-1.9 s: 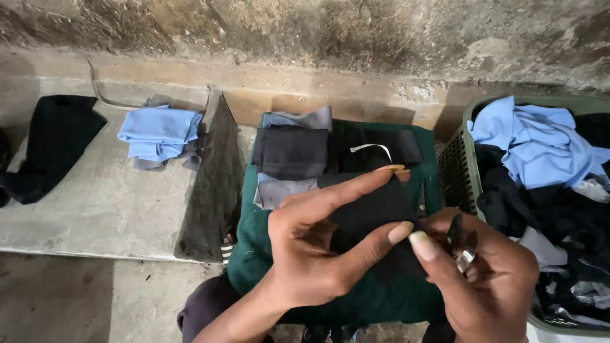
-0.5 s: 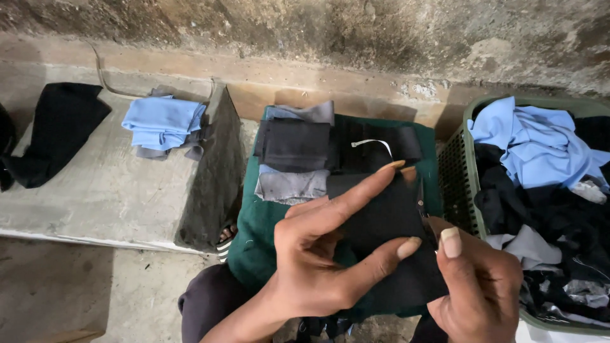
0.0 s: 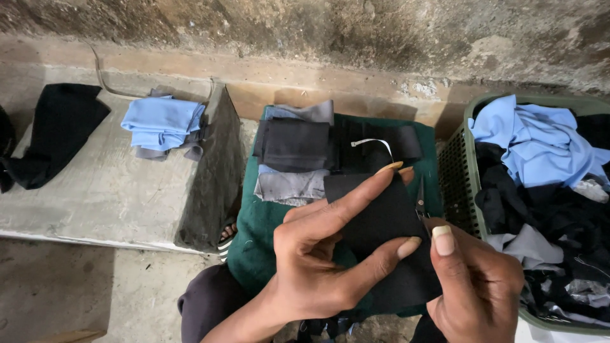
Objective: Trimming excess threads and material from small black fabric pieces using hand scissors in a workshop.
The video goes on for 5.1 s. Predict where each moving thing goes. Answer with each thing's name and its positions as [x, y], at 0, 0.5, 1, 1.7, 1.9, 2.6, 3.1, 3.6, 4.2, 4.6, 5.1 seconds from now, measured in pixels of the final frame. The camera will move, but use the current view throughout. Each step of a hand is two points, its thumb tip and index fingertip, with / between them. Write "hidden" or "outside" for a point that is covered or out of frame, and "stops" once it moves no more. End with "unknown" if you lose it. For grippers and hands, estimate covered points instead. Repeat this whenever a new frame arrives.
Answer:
black fabric strip: [383, 219] [382, 216] [383, 215] [374, 207] [373, 208] [381, 211] [383, 211] [383, 211] [350, 198] [363, 201] [375, 214]
small metal thread snips: [429, 233] [428, 231] [427, 229] [429, 227] [430, 231] [428, 228] [427, 228] [425, 226] [452, 248] [454, 239] [456, 231]
left hand: [413, 242]/[386, 170] [412, 240]/[383, 165] [412, 238]/[385, 163] [399, 225]/[369, 154] [402, 226]/[369, 156] [410, 232]/[380, 162] [410, 232]/[384, 162] [410, 231]/[382, 162] [382, 213]/[341, 140] [403, 240]/[346, 131] [406, 236]/[403, 173]
right hand: [439, 233]/[405, 251] [439, 229]/[403, 244] [436, 231]/[399, 243] [447, 222]/[459, 276] [446, 220]/[446, 277] [438, 221]/[452, 277] [438, 221]/[457, 276] [435, 219]/[446, 278] [412, 242]/[418, 243] [421, 231]/[422, 241] [420, 220]/[418, 240]

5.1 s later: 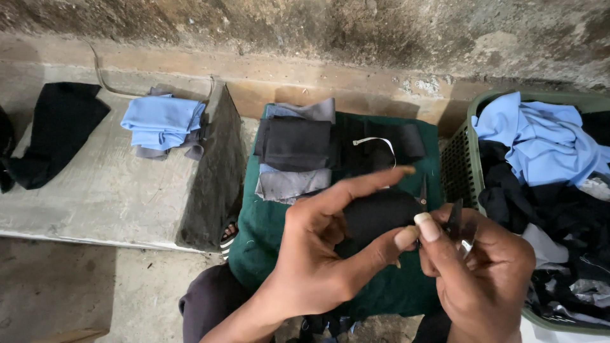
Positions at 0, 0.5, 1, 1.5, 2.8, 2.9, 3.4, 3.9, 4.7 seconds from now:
black fabric strip: [378, 214] [367, 203] [371, 207] [377, 209] [379, 211] [379, 211] [384, 215] [386, 214] [394, 217]
small metal thread snips: [460, 232] [432, 224] [432, 232] [433, 233] [432, 232] [432, 232] [436, 233] [434, 228] [438, 228]
left hand: [411, 238]/[407, 173] [393, 218]/[372, 165] [400, 228]/[378, 165] [405, 232]/[386, 170] [409, 235]/[388, 171] [409, 234]/[388, 170] [412, 237]/[395, 174] [415, 236]/[395, 173] [419, 240]/[403, 180]
right hand: [424, 220]/[422, 241] [449, 221]/[415, 249] [451, 226]/[427, 269] [449, 227]/[441, 276] [442, 228]/[451, 280] [442, 228]/[456, 282] [452, 226]/[454, 284] [443, 225]/[456, 281] [448, 227]/[463, 283]

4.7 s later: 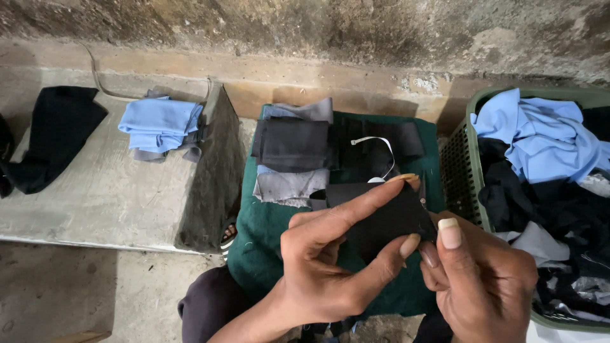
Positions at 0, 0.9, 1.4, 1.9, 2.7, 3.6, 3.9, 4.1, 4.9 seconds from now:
black fabric strip: [389, 219] [388, 219] [388, 231] [399, 219] [377, 216] [368, 212] [390, 222] [396, 220] [401, 218]
small metal thread snips: [435, 229] [456, 230] [459, 214] [471, 186] [472, 234] [447, 240] [438, 246] [442, 245] [445, 239]
left hand: [414, 242]/[398, 181] [416, 241]/[398, 179] [347, 179]/[359, 159] [380, 220]/[357, 234] [389, 256]/[328, 151] [391, 234]/[375, 182] [413, 240]/[399, 192] [419, 240]/[404, 192] [424, 234]/[405, 188]
right hand: [445, 227]/[460, 285] [429, 227]/[424, 226] [427, 215]/[415, 219] [440, 180]/[427, 193] [425, 233]/[420, 217] [495, 232]/[399, 198] [453, 235]/[407, 228] [457, 234]/[411, 228] [461, 231]/[430, 212]

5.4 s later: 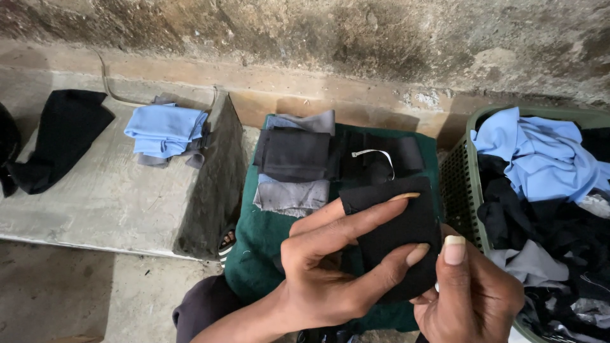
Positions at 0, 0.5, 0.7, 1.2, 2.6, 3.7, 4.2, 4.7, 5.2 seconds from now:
black fabric strip: [396, 230] [400, 232] [402, 232] [405, 234] [368, 207] [369, 206] [350, 194] [356, 193] [371, 217]
small metal thread snips: [439, 252] [445, 247] [444, 246] [445, 244] [425, 252] [422, 242] [420, 247] [434, 235] [439, 247]
left hand: [418, 248]/[401, 201] [420, 248]/[407, 202] [422, 250]/[408, 201] [424, 254]/[410, 204] [395, 235]/[357, 163] [399, 231]/[357, 163] [382, 219]/[334, 151] [377, 204]/[371, 160] [375, 201]/[371, 166]
right hand: [451, 242]/[411, 232] [459, 239]/[426, 231] [456, 239]/[426, 220] [453, 236]/[419, 257] [437, 241]/[395, 236] [427, 236]/[422, 287] [451, 233]/[416, 275] [384, 225]/[384, 237] [385, 240]/[381, 242]

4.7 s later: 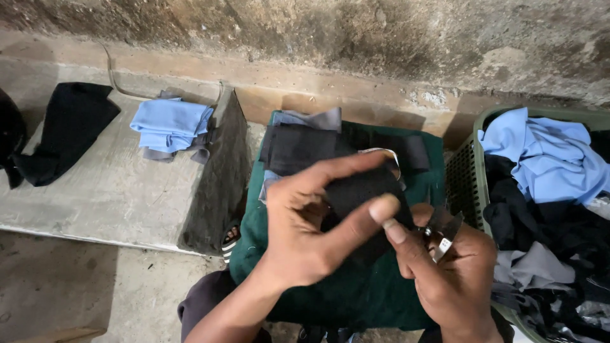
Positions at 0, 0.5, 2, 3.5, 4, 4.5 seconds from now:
black fabric strip: [365, 193] [381, 218] [387, 214] stops
small metal thread snips: [443, 236] [448, 249] [435, 242] [436, 238] stops
left hand: [389, 205]/[383, 160] [386, 202]/[383, 166] [411, 230]/[394, 172] stops
right hand: [393, 226]/[392, 238] [393, 240]/[389, 243] [443, 231]/[431, 282] [444, 235]/[426, 280] [444, 232]/[430, 285] [445, 235]/[427, 281]

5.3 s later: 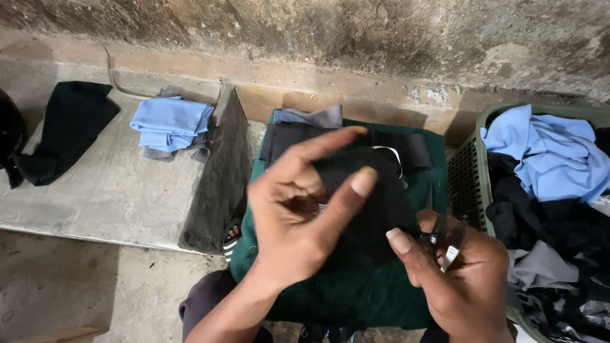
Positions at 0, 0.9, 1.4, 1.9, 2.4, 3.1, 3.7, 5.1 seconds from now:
black fabric strip: [376, 208] [370, 217] [372, 215] [336, 192] [312, 182] [349, 199] [376, 218] [376, 218]
small metal thread snips: [448, 243] [439, 243] [448, 249] [409, 256] [439, 250] [448, 253] [432, 251] [431, 245]
left hand: [366, 178]/[350, 133] [371, 190]/[370, 154] [377, 196]/[363, 146] [346, 173]/[295, 99] [278, 136]/[232, 91] [384, 225]/[341, 116] [402, 238]/[386, 145] [407, 245]/[389, 148]
right hand: [397, 234]/[408, 253] [390, 240]/[392, 242] [397, 242]/[407, 259] [365, 263]/[387, 279] [396, 255]/[410, 266] [470, 245]/[412, 233] [441, 249]/[432, 288] [442, 245]/[419, 278]

